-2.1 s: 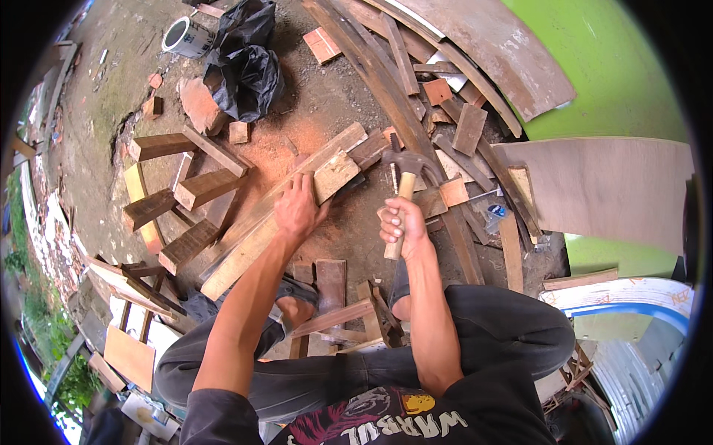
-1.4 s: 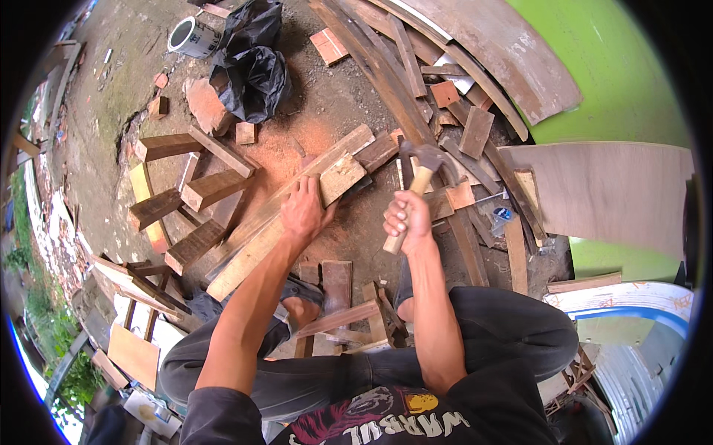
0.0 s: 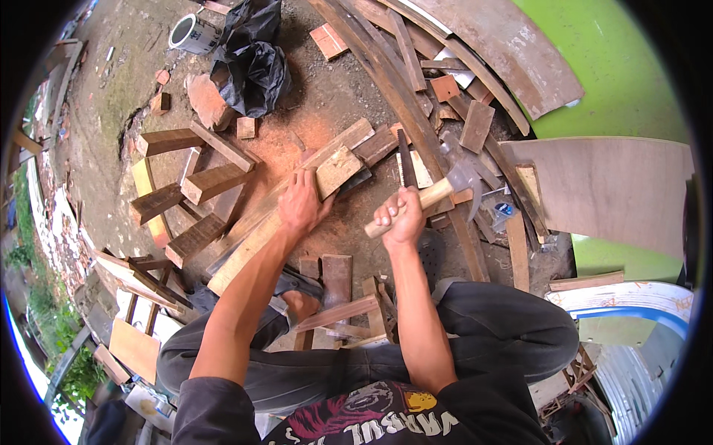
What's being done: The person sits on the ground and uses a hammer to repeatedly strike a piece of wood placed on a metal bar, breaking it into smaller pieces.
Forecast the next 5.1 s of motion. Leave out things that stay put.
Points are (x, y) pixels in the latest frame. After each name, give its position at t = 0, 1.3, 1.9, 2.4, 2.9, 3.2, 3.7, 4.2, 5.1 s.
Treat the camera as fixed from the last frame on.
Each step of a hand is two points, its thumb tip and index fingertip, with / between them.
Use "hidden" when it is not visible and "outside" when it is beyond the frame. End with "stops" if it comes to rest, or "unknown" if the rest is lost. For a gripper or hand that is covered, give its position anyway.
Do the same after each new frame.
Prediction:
claw hammer with wooden handle: (435, 194) (431, 238) (407, 198) (395, 202) (392, 187) (396, 189) (387, 181) (403, 177) (390, 186)
light wooden plank with nails: (282, 221) (266, 223) (274, 223) (275, 227) (274, 222) (274, 224) (276, 224) (275, 221) (272, 218)
left hand: (331, 196)/(310, 171) (319, 184)/(312, 174) (333, 195)/(315, 175) (316, 193)/(316, 182) (320, 192)/(319, 182) (321, 198)/(318, 184) (318, 194)/(319, 185) (327, 194)/(313, 181) (327, 193)/(307, 177)
right hand: (393, 190)/(395, 204) (407, 239)/(410, 252) (392, 218)/(397, 228) (390, 212)/(396, 217) (391, 209)/(399, 212) (389, 208)/(395, 202) (379, 196)/(388, 197) (391, 193)/(395, 205) (380, 202)/(384, 210)

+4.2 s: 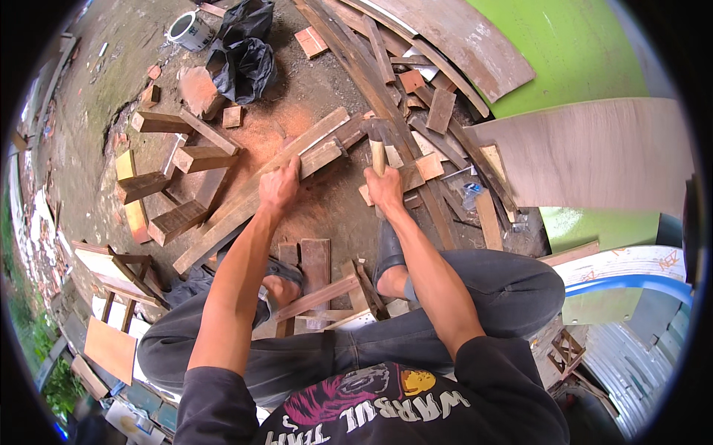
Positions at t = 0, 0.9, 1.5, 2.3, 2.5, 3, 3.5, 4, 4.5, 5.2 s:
claw hammer with wooden handle: (378, 157) (366, 166) (359, 162) (382, 169) (372, 176) (375, 169) (375, 176) (377, 157) (364, 158) (454, 220)
light wooden plank with nails: (256, 202) (256, 198) (255, 194) (255, 190) (250, 196) (258, 202) (260, 204) (263, 203) (261, 208) (258, 173)
left hand: (307, 176)/(293, 165) (306, 174)/(288, 159) (307, 174)/(289, 162) (306, 162)/(290, 146) (302, 151)/(287, 140) (315, 180)/(296, 145) (313, 177)/(293, 151) (309, 182)/(291, 156) (312, 182)/(294, 157) (304, 155)/(287, 110)
right hand: (367, 171)/(371, 184) (357, 181)/(360, 190) (352, 174)/(358, 179) (366, 178)/(367, 191) (358, 186)/(361, 197) (360, 179)/(363, 192) (356, 181)/(358, 192) (359, 170)/(365, 177) (356, 168)/(361, 176) (440, 235)/(440, 231)

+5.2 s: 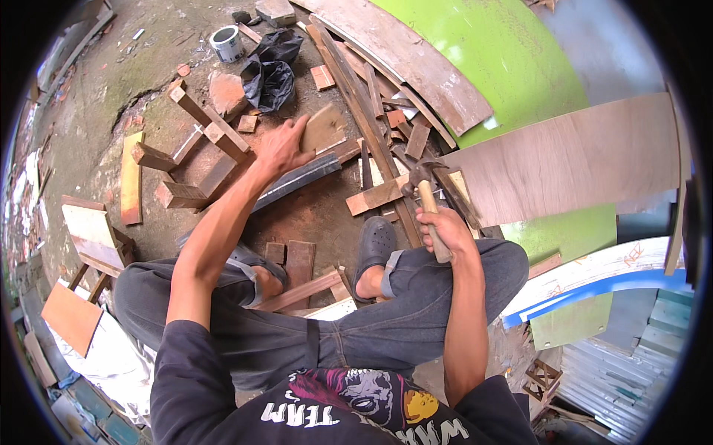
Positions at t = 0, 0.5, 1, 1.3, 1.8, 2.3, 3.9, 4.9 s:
claw hammer with wooden handle: (429, 205) (441, 209) (432, 238) (437, 240) (428, 258) (396, 247) (325, 162) (312, 156)
light wooden plank with nails: (273, 159) (292, 101) (314, 185) (321, 186) (337, 231) (330, 227) (324, 220) (324, 220)
left hand: (311, 154)/(305, 117) (328, 32)/(264, 11) (319, 118)/(273, 116) (322, 117)/(277, 115) (324, 188)/(299, 180) (314, 201)/(296, 167) (297, 211)/(304, 180) (297, 208)/(302, 176)
right hand: (418, 216)/(417, 216) (431, 224)/(427, 215) (421, 253)/(420, 244) (426, 259)/(425, 248) (417, 270)/(417, 259) (391, 269)/(389, 259) (304, 121)/(310, 130) (297, 121)/(304, 128)

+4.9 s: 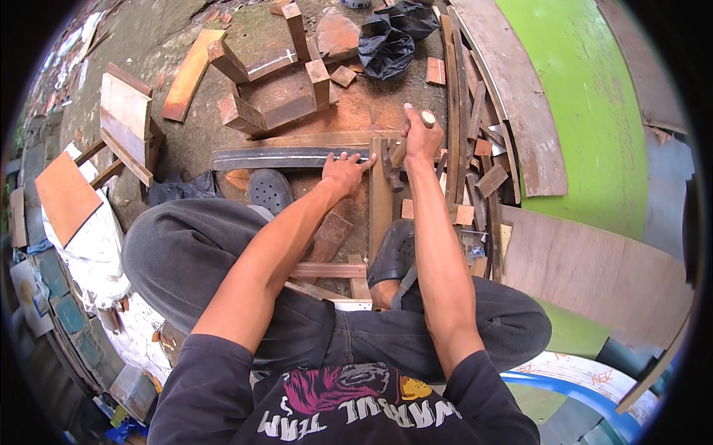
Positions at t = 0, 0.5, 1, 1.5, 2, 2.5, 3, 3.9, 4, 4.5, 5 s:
claw hammer with wooden handle: (403, 148) (406, 156) (408, 162) (408, 154) (415, 167) (396, 170) (404, 161) (407, 163) (406, 163) (399, 159) (404, 158)
left hand: (355, 185)/(374, 156) (353, 183)/(374, 158) (353, 184)/(374, 162) (409, 102)/(417, 120) (426, 121)/(429, 134) (418, 129)/(429, 138) (352, 100)/(367, 107) (354, 138)/(343, 134) (353, 137)/(342, 132) (349, 137)/(341, 139) (346, 137)/(338, 128)
right hand: (406, 106)/(410, 116) (409, 124)/(412, 133) (413, 137)/(415, 147) (421, 118)/(406, 123) (421, 127)/(410, 117) (411, 131)/(399, 127) (427, 133)/(408, 142) (425, 144)/(410, 136) (424, 144)/(409, 141) (420, 142)/(418, 164) (423, 148)/(417, 161)

